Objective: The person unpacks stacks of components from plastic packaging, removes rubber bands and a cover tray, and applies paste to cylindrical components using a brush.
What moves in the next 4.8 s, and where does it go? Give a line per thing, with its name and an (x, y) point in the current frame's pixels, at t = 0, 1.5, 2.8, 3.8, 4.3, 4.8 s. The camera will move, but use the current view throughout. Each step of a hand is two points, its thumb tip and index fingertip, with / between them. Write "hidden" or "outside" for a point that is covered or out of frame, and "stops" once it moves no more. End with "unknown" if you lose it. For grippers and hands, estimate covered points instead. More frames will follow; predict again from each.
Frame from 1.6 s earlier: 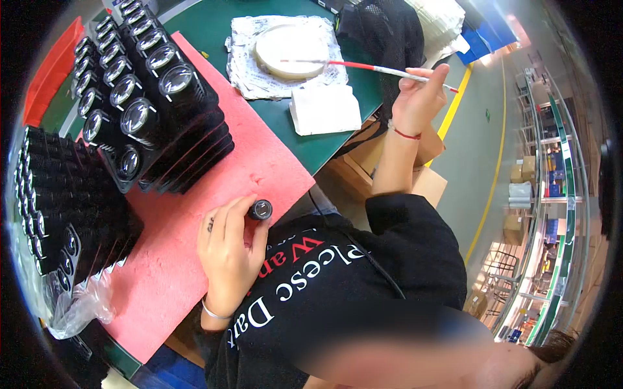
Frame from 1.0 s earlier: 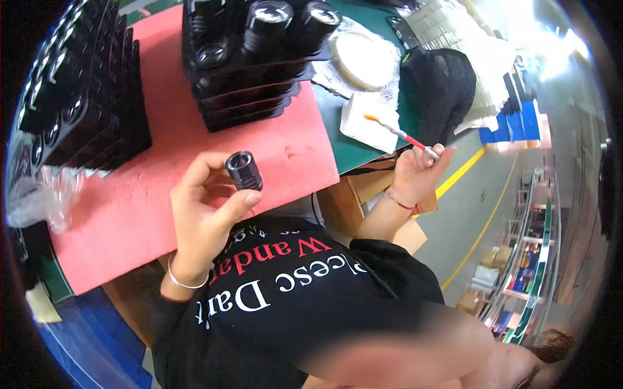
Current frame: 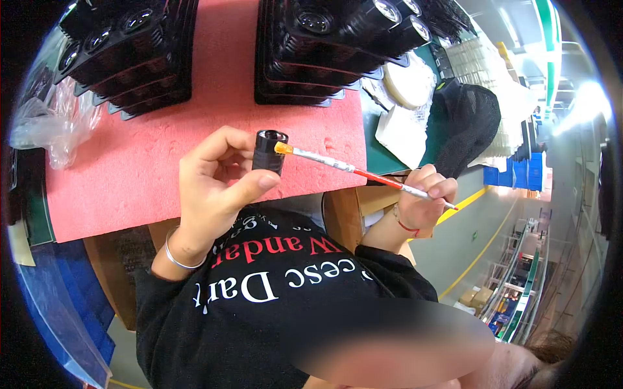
red-handled paintbrush: (362, 173) (357, 169) (376, 175) (374, 180) (378, 185) (388, 169)
black cylindrical component: (270, 153) (263, 148) (248, 162) outside outside outside
black cylindrical component: outside outside outside outside outside (253, 57)
left hand: (275, 180)/(259, 149) (275, 178)/(252, 145) (255, 187)/(242, 144) (133, 18)/(100, 17) outside (276, 83)/(264, 26)
right hand: (442, 206)/(432, 194) (450, 195)/(423, 185) (448, 181)/(429, 184) stops

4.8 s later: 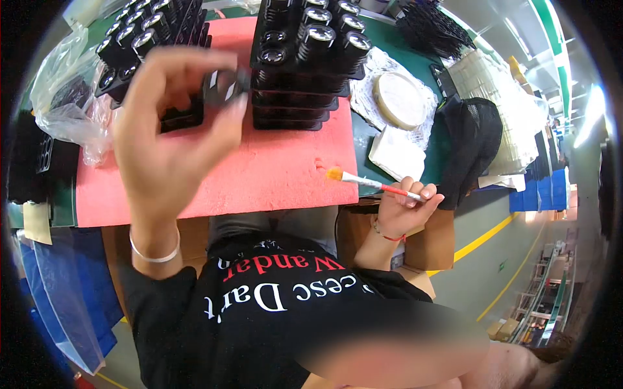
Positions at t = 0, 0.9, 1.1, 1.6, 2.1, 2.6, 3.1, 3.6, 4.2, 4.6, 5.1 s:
red-handled paintbrush: (380, 186) (324, 172) (323, 171) (329, 162) (326, 172) (324, 168) (333, 168) (319, 170) (330, 162) (326, 184) (446, 157)
black cylindrical component: (225, 87) (242, 142) (241, 142) (238, 144) (239, 147) (237, 146) (235, 140) (234, 141) (232, 140) (232, 143) (244, 157)
left hand: (235, 102)/(220, 65) (241, 154)/(234, 139) (242, 156)/(234, 139) (234, 153)/(232, 137) (237, 156)/(232, 143) (230, 155)/(234, 139) (230, 152)/(228, 133) (233, 153)/(229, 136) (224, 148)/(229, 134) (228, 152)/(227, 137) (241, 164)/(240, 147)
right hand: (443, 198)/(423, 198) (395, 204)/(384, 190) (393, 201)/(383, 189) (393, 193)/(382, 186) (385, 201)/(384, 191) (381, 195)/(380, 187) (393, 202)/(384, 191) (388, 202)/(376, 186) (394, 198)/(383, 187) (397, 205)/(388, 193) (469, 182)/(461, 173)

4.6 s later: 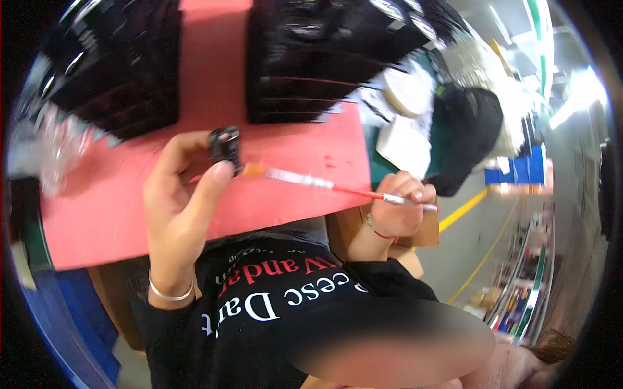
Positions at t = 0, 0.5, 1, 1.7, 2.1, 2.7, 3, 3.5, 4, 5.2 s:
red-handled paintbrush: (341, 189) (461, 154) (459, 151) (358, 179) (348, 177) (351, 172) (359, 177) (364, 178) (368, 186) (459, 151)
black cylindrical component: (226, 150) (238, 165) (241, 160) (248, 162) (247, 163) (244, 170) (132, 180) (70, 38) hidden hidden
black cylindrical component: hidden outside outside outside outside outside outside outside outside (263, 187)
left hand: (224, 165)/(219, 143) (240, 177)/(236, 153) (240, 173)/(236, 150) (248, 178)/(237, 159) (248, 177)/(237, 160) (241, 186)/(240, 158) (143, 205)/(105, 168) unknown
right hand: (422, 210)/(412, 197) (484, 181)/(473, 170) (489, 174)/(477, 163) (441, 199)/(418, 197) (432, 201)/(408, 195) (432, 199)/(409, 195) (436, 199)/(417, 200) (438, 201)/(418, 196) (442, 198)/(422, 196) (476, 163)/(466, 159)

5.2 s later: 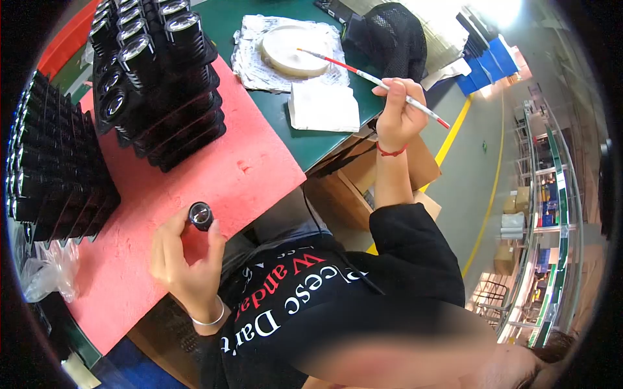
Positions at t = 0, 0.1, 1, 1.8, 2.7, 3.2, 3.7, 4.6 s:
red-handled paintbrush: (372, 79) (370, 80) (289, 180) (285, 175) (298, 158) stops
black cylindrical component: (201, 216) (204, 215) (195, 221) (195, 223) (78, 242) (22, 204) stops
left hand: (207, 223)/(189, 212) (210, 223)/(192, 211) (201, 240)/(176, 221) (195, 245)/(175, 220) (85, 269)/(58, 261) unknown
right hand: (397, 81)/(386, 82) (394, 81)/(382, 83) (375, 138)/(349, 151) (365, 143)/(341, 155) (373, 136)/(352, 149) (376, 138)/(356, 151) (377, 137)/(357, 151) (379, 134)/(358, 148)

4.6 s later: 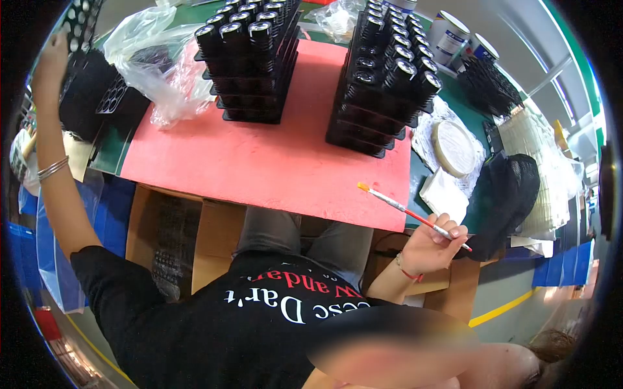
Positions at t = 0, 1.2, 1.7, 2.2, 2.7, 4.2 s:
red-handled paintbrush: (413, 215) (407, 220) (408, 221) (405, 225) (403, 229) (452, 196)
black perforated cover tray: (80, 24) (246, 9) (246, 14) (255, 19) (245, 9) (245, 9)
left hand: (66, 29)/(63, 35) outside/(200, 9) outside (289, 1)/outside (185, 15)/outside (242, 157)/(243, 132)

